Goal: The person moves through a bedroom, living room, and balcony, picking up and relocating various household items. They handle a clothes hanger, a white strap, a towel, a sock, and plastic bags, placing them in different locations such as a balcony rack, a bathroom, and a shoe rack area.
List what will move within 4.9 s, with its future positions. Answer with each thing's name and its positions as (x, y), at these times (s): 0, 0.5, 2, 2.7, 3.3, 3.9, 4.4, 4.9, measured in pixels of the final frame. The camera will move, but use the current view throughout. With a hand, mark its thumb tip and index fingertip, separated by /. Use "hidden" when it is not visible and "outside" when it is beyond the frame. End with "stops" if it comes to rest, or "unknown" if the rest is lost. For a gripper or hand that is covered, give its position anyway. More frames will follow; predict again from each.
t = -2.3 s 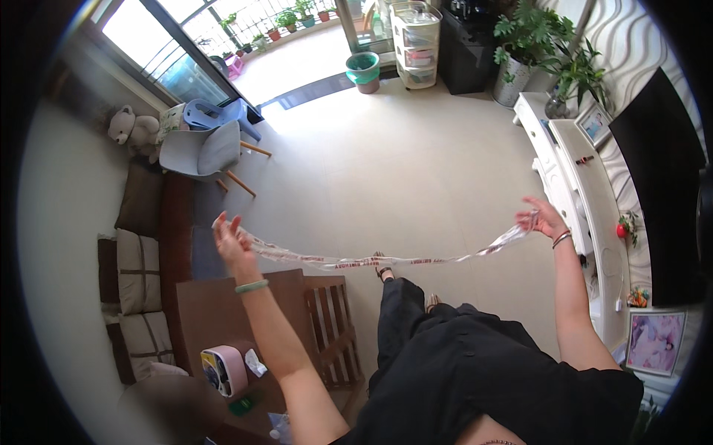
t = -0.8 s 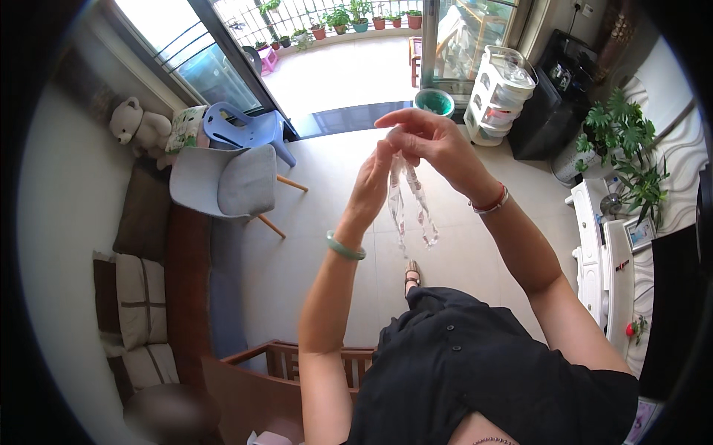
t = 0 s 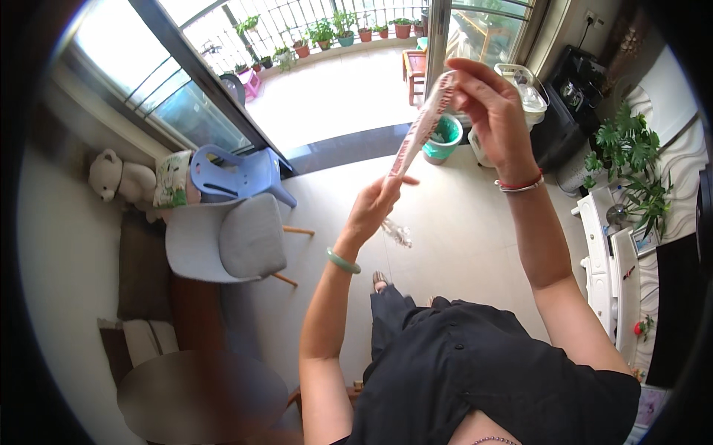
white ribbon with red lettering: (414, 139) (344, 111) (352, 38) (342, 29) (346, 16) (352, 14) (369, 5) outside
left hand: (395, 176)/(412, 184) (298, 96)/(315, 101) (325, 48)/(325, 52) (336, 32)/(342, 33) (334, 16)/(342, 20) (349, 5)/(353, 8) (366, 3)/(369, 10) outside/(363, 1)
right hand: (465, 77)/(449, 63) (420, 143)/(416, 140) (365, 38)/(365, 45) (350, 26)/(349, 29) (351, 17)/(352, 19) (359, 14)/(362, 15) (370, 1)/(369, 4) outside

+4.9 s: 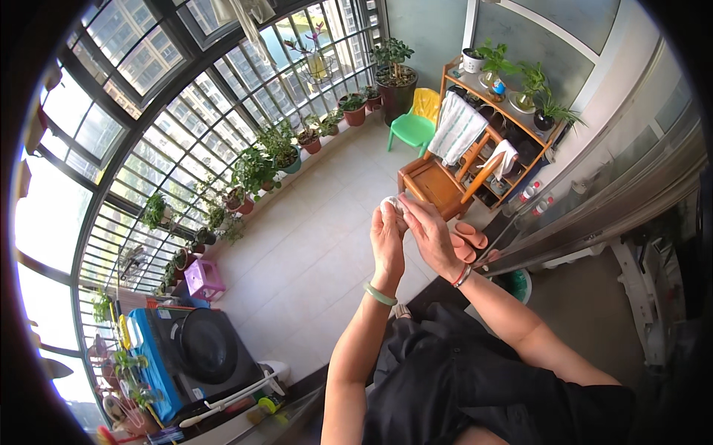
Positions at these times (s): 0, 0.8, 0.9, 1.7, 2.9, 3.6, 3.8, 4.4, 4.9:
white ribbon with red lettering: (391, 207) (419, 156) (427, 150) (460, 115) hidden hidden hidden hidden hidden
left hand: (386, 205)/(401, 205) (420, 156)/(430, 157) (426, 148)/(435, 150) (454, 118)/(463, 124) (451, 105)/(450, 99) (449, 105)/(446, 108) (437, 103)/(436, 105) (426, 94)/(428, 100) (430, 97)/(428, 102)
right hand: (409, 216)/(404, 198) (436, 172)/(435, 156) (442, 167)/(442, 153) (457, 120)/(458, 115) (459, 96)/(461, 97) (458, 110)/(463, 107) (449, 108)/(453, 105) (471, 135)/(470, 143) (497, 141)/(492, 144)

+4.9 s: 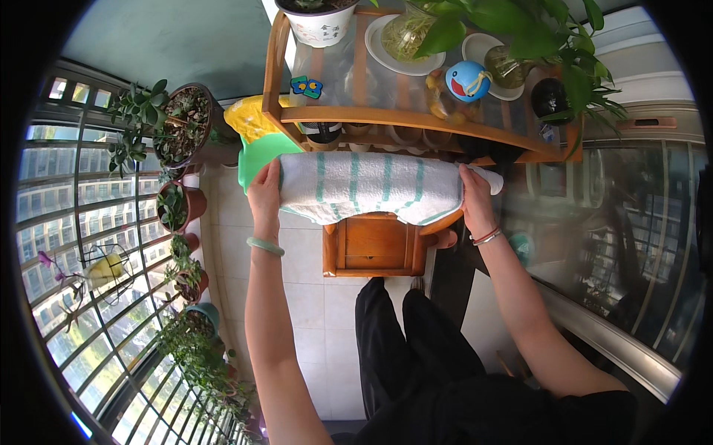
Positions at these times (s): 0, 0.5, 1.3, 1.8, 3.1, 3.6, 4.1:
left hand: (274, 159)/(275, 160) (295, 189)/(297, 189) (301, 239)/(294, 227) (397, 265)/(397, 257) (599, 354)/(596, 354) (630, 349)/(625, 354) (642, 331)/(638, 335)
right hand: (464, 166)/(454, 170) (446, 187)/(439, 190) (469, 192)/(477, 185) (477, 214)/(474, 210) (583, 389)/(590, 371) unknown

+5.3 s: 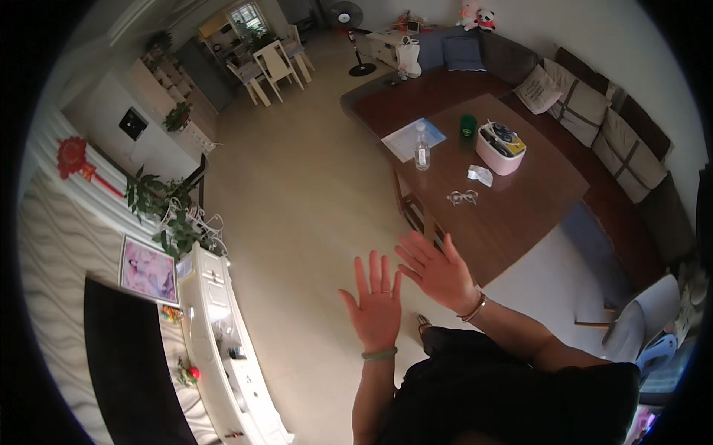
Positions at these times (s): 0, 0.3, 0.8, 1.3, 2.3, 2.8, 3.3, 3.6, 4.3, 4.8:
gray socks with green marks: (394, 81) (394, 81) (394, 81) (394, 81) (394, 81) (394, 81) (394, 81) (410, 77) (374, 70) (333, 65)
left hand: (339, 288)/(356, 256) (281, 225)/(295, 203) (269, 126)/(284, 115) unknown
right hand: (451, 233)/(410, 233) (370, 172)/(339, 179) (333, 99)/(316, 102) unknown

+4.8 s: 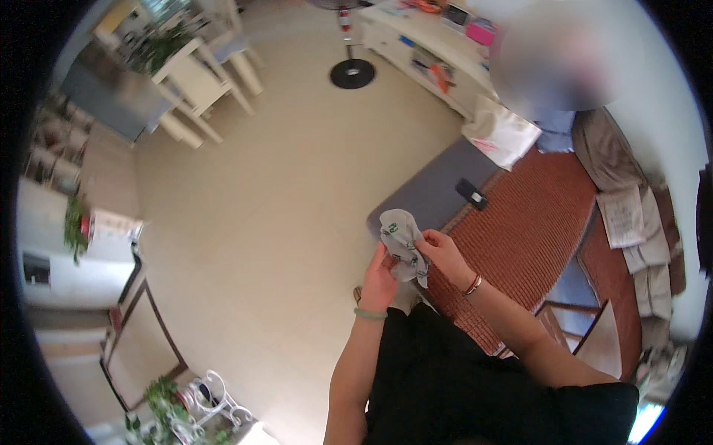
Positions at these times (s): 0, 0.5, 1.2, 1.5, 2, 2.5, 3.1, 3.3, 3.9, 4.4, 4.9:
gray socks with green marks: (403, 245) (214, 295) (124, 305) (105, 316) (94, 334) (86, 334) (81, 351) (77, 345) (71, 334) (65, 315) (62, 296)
left hand: (379, 246)/(394, 239) (207, 311)/(221, 294) (130, 363)/(123, 341) (120, 375)/(112, 359) (107, 376)/(101, 363) (96, 371)/(93, 360) (91, 378)/(89, 371) (86, 372)/(83, 365) (75, 353)/(73, 346) (67, 336)/(66, 328) (62, 311)/(61, 304)
right hand: (415, 240)/(413, 242) (221, 295)/(223, 287) (122, 299)/(123, 299) (105, 314)/(106, 315) (95, 333)/(95, 333) (87, 334)/(87, 333) (81, 349)/(81, 349) (78, 344)/(78, 344) (69, 329)/(70, 332) (63, 313)/(64, 313) (61, 293)/(61, 292)

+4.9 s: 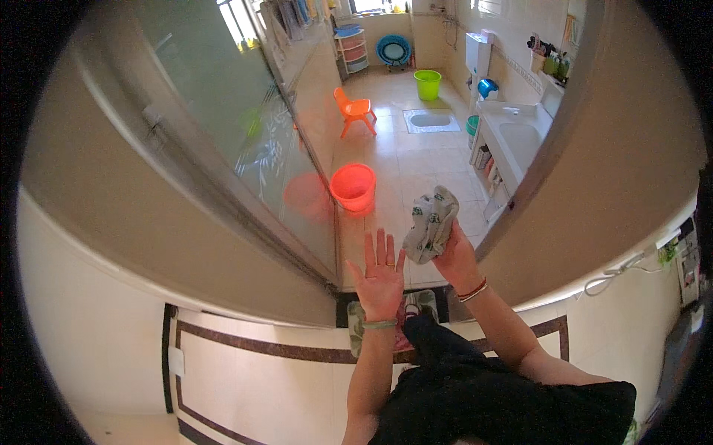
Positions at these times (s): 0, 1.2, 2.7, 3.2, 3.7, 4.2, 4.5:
gray socks with green marks: (431, 224) (430, 82) (396, 35) (380, 26) (364, 26) (350, 30) (343, 37)
left hand: (345, 260)/(368, 232) (382, 71)/(397, 67) (373, 33)/(381, 31) (361, 28)/(367, 26) (351, 30)/(356, 28) (342, 33)/(346, 33) (340, 36)/(342, 37)
right hand: (457, 219)/(437, 210) (441, 81)/(433, 78) (401, 33)/(397, 34) (383, 25)/(380, 26) (365, 25)/(364, 26) (351, 30)/(349, 31) (346, 36)/(345, 37)

